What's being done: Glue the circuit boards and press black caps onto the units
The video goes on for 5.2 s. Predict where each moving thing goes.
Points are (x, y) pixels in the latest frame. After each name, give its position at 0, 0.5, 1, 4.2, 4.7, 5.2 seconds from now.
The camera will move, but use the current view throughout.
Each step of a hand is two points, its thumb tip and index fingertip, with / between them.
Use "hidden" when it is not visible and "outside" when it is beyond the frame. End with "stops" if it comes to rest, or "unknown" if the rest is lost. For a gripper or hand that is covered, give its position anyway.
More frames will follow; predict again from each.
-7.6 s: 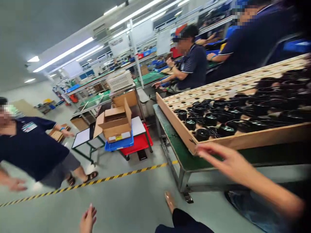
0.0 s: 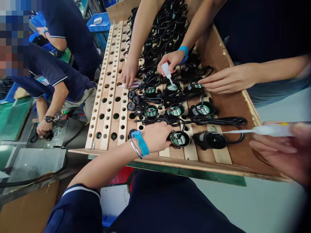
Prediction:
white glue bottle: hidden (232, 131) (219, 140) hidden hidden (239, 137)
left hand: (170, 141)/(171, 132) (178, 166)/(170, 148) (179, 182)/(171, 160) (179, 181)/(172, 159) (179, 182)/(172, 159) (176, 179)/(170, 158)

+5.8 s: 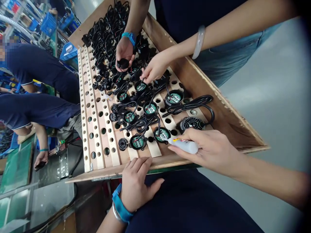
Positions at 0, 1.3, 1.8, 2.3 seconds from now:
white glue bottle: (185, 146) hidden hidden outside
left hand: (163, 177)/(154, 159) (169, 187)/(155, 161) unknown

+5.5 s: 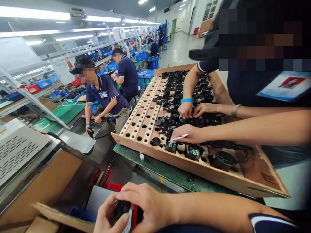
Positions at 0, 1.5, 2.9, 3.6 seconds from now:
round black cap: (122, 211) (166, 187) (193, 153) (197, 155)
left hand: (124, 212)/(123, 196) (175, 202)/(169, 185) (209, 159)/(191, 144) (205, 162)/(196, 150)
right hand: outside/(115, 199) (169, 195)/(167, 189) (208, 152)/(208, 155) (209, 152)/(214, 157)

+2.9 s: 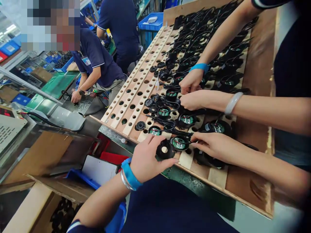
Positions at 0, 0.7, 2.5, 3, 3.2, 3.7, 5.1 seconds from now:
round black cap: (165, 150) (174, 147) hidden (161, 176) (160, 178) (152, 169) (185, 144)
left hand: (180, 161)/(168, 139) (180, 156)/(175, 142) unknown

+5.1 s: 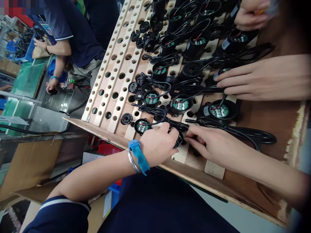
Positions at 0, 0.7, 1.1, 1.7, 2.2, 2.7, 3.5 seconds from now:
round black cap: (176, 137) (178, 137) (177, 137) (174, 135) (175, 136) (173, 136) (169, 134)
left hand: (177, 150)/(173, 135) (177, 147)/(174, 131) (174, 148)/(173, 135) (174, 147)/(170, 132) (175, 149)/(169, 134) (173, 146)/(169, 133) (170, 145)/(172, 126)
right hand: (187, 137)/(190, 140) (187, 137)/(189, 141) (188, 137)/(188, 141) (188, 136)/(186, 137) (191, 137)/(185, 140) (189, 135)/(183, 138) (180, 133)/(181, 132)

